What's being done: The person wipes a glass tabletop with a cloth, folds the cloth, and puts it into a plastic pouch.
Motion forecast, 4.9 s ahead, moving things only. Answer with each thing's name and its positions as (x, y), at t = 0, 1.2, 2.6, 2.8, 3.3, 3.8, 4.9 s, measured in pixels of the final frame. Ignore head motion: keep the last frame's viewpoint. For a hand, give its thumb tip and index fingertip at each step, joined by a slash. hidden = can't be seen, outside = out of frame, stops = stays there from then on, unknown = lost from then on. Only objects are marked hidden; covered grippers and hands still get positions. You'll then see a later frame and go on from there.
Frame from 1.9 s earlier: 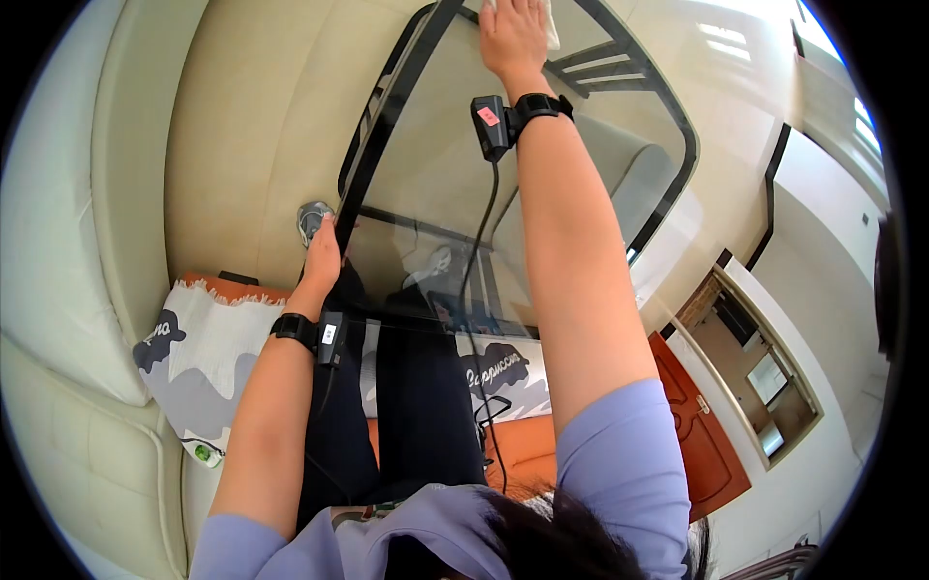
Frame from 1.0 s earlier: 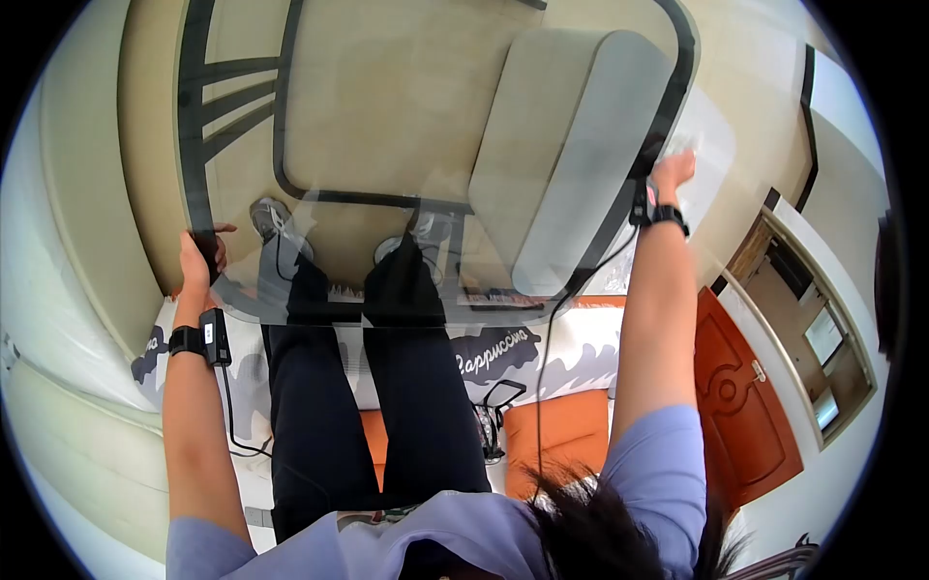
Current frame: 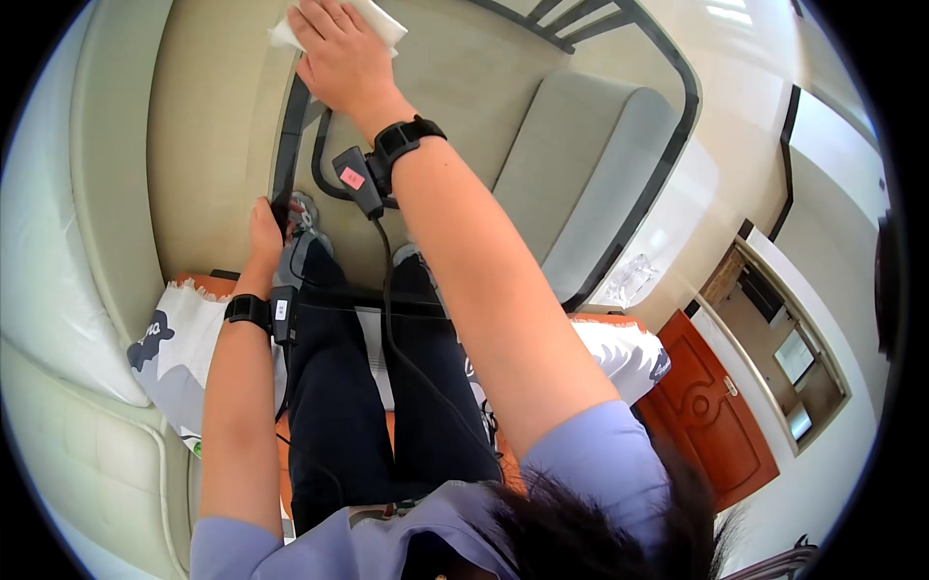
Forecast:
white cloth: (340, 26) (664, 181) (330, 103) (369, 86) (598, 125) (642, 164) (329, 137)
right hand: (312, 45)/(307, 5) (655, 172)/(673, 162) (291, 119)/(288, 66) (324, 104)/(318, 56) (567, 116)/(587, 88) (621, 156)/(642, 137) (293, 160)/(286, 110)

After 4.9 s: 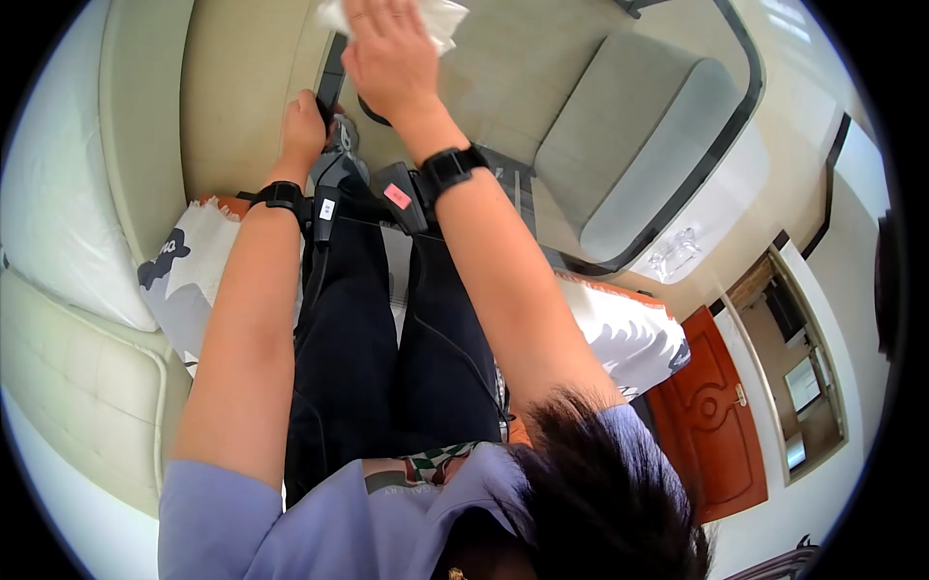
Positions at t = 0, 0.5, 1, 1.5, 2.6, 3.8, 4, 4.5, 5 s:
white cloth: (398, 20) (544, 40) (693, 162) (680, 251) (405, 65) (677, 219) (689, 234) (504, 150) (337, 134)
left hand: (310, 94)/(337, 113) (314, 96)/(337, 115) (302, 91)/(337, 107) (302, 91)/(336, 104) (311, 98)/(342, 113) (280, 130)/(311, 126) (283, 127)/(315, 123) (296, 138)/(334, 135) (276, 137)/(318, 125)
right hand: (353, 40)/outside (508, 41)/outside (679, 152)/(703, 139) (693, 266)/(694, 245) (373, 93)/(361, 48) (675, 228)/(685, 219) (694, 246)/(702, 231) (536, 173)/(530, 140) (317, 171)/(289, 139)

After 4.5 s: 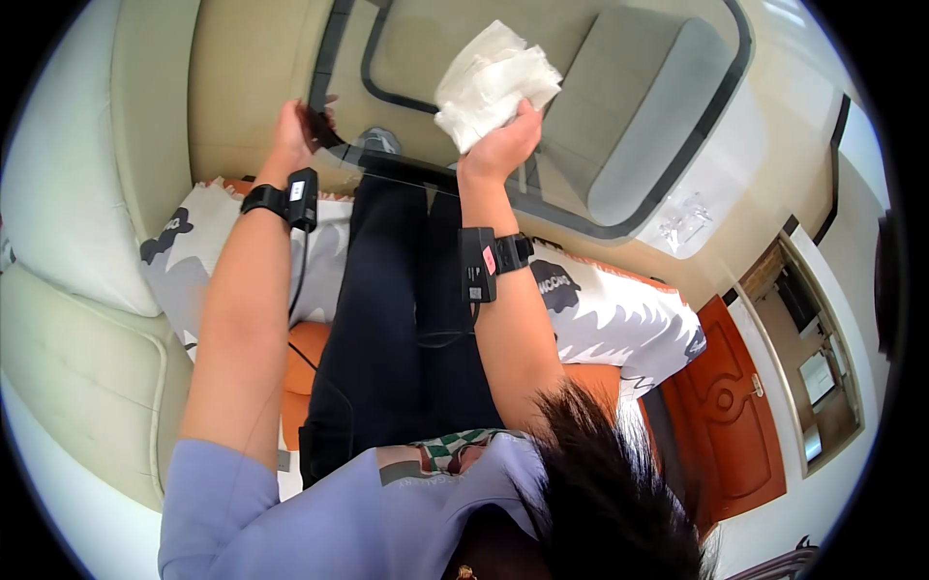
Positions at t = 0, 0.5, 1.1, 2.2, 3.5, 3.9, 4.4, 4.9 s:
white cloth: (493, 84) (336, 82) (618, 152) (455, 68) (651, 280) (546, 145) (554, 182) (559, 212)
left hand: (299, 99)/(335, 97) (280, 96)/(320, 88) (286, 101)/(321, 98) (282, 131)/(341, 122) (405, 189)/(435, 155) (416, 200)/(447, 173) (422, 195)/(456, 173) (418, 225)/(433, 205)
right hand: (526, 101)/(519, 75) (317, 120)/(290, 87) (594, 162)/(610, 129) (467, 83)/(469, 37) (656, 275)/(647, 272) (556, 137)/(541, 121) (358, 143)/(329, 134) (566, 234)/(543, 234)

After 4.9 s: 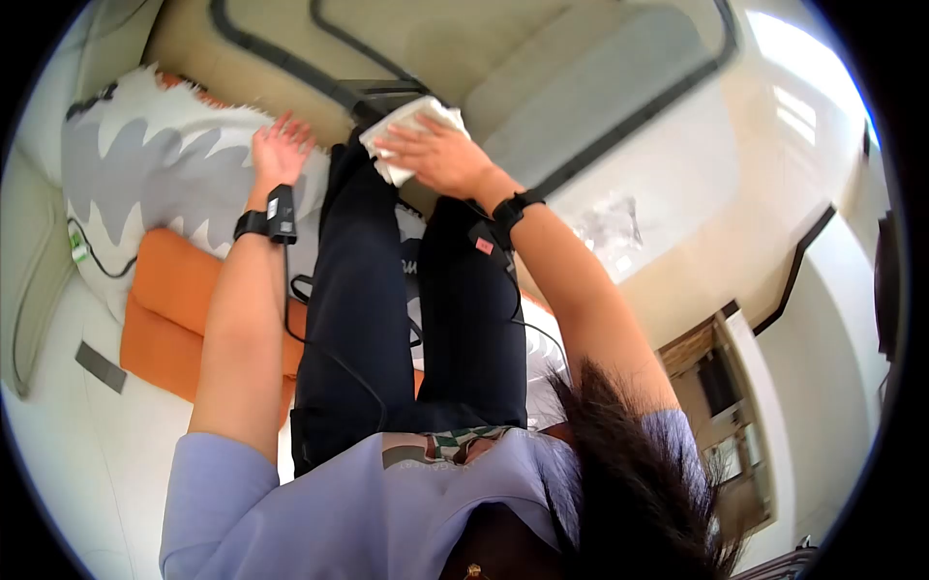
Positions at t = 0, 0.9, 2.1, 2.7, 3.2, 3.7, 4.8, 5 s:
white cloth: (414, 138) (546, 334) (636, 291) (612, 327) (625, 323) (616, 309) stops
clear square glass ashtray: (610, 232) (610, 232) (613, 233) (602, 313) (611, 308) (606, 309) (601, 283) (601, 291)
left hand: (264, 126)/(290, 113) (582, 226)/(578, 202) (592, 207)/(584, 208) (579, 293)/(578, 296) (586, 289)/(594, 292) (586, 293)/(586, 296) (581, 261)/(577, 263) (586, 266)/(582, 268)
right hand: (417, 171)/(384, 158) (558, 332)/(555, 321) (652, 288)/(655, 285) (625, 342)/(634, 326) (633, 340)/(641, 319) (631, 323)/(633, 302) (611, 319)/(618, 296) (618, 322)/(625, 298)

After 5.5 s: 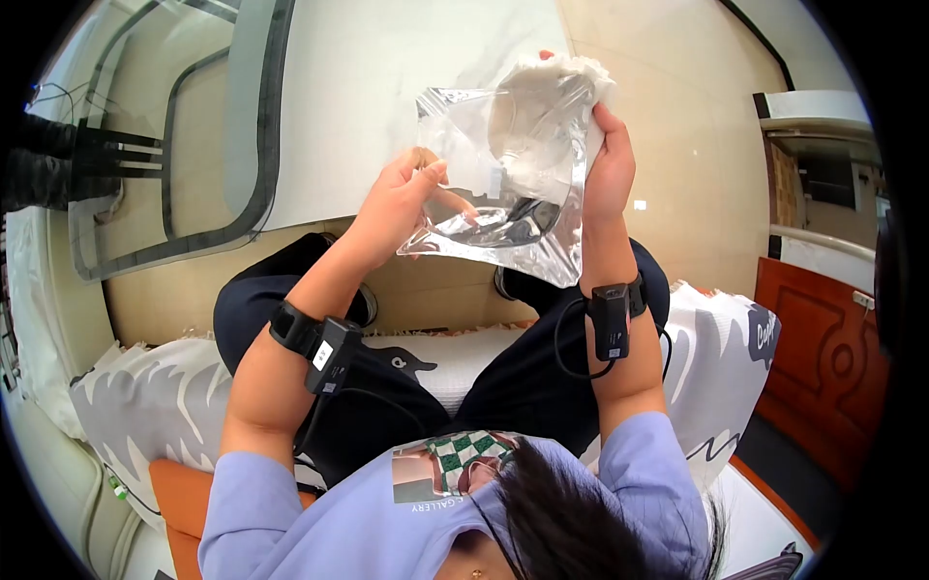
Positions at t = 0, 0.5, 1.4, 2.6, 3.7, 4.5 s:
white cloth: (549, 119) (500, 129) (459, 187) (432, 266) (572, 114) (427, 148)
clear square glass ashtray: (502, 174) (496, 188) (481, 200) (415, 196) (415, 183) (438, 200)
left hand: (439, 159)/(439, 179) (438, 173)/(439, 195) (432, 175)/(421, 155) (380, 120)/(387, 98) (343, 106)/(400, 97) (360, 113)/(421, 125)
right hand: (608, 103)/(557, 66) (560, 98)/(505, 71) (489, 149)/(442, 150) (438, 217)/(388, 232) (571, 111)/(554, 103) (410, 177)/(390, 120)

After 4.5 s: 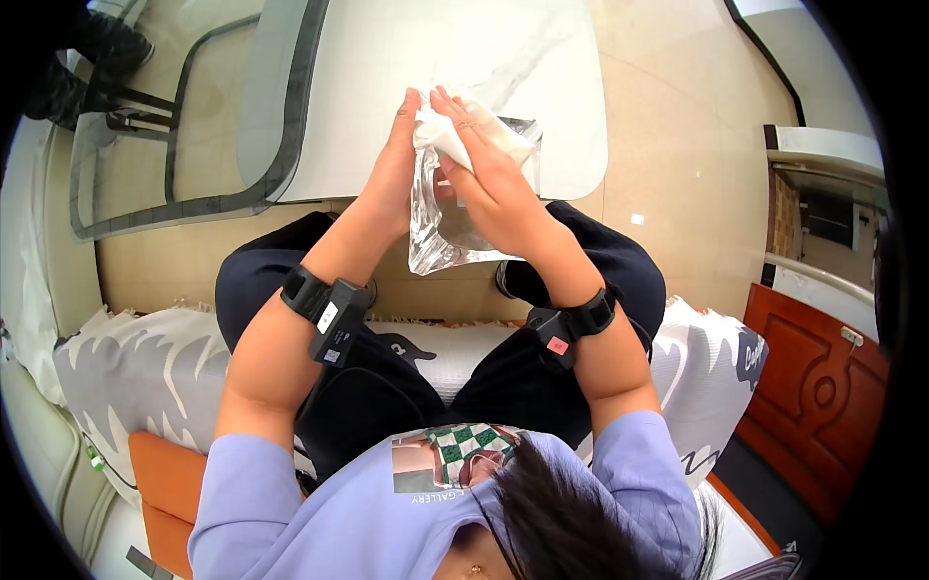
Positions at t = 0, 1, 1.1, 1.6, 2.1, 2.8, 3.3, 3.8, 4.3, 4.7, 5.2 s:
white cloth: (473, 135) (457, 120) (452, 121) (441, 181) (480, 133) (574, 136) (603, 107) (520, 161) (494, 163) (439, 141) (437, 104)
clear square glass ashtray: (472, 188) (468, 178) (469, 175) (449, 160) (460, 168) (436, 164) (436, 129) (420, 103) (299, 74) (131, 40) (169, 45)
left hand: (408, 90)/(462, 112) (401, 78)/(454, 106) (397, 77)/(446, 111) (370, 71)/(428, 96) (401, 72)/(454, 96) (370, 57)/(432, 90) (312, 51)/(411, 41) (282, 67)/(359, 39) (201, 92)/(254, 51) (84, 93)/(109, 60) (102, 79)/(136, 38)
right hand: (452, 161)/(439, 102) (454, 154)/(436, 116) (449, 160)/(433, 114) (468, 215)/(422, 186) (481, 169)/(464, 111) (583, 130)/(557, 134) (646, 115)/(610, 79) (563, 151)/(517, 119) (536, 138)/(485, 110) (479, 120)/(429, 107) (471, 90)/(436, 82)

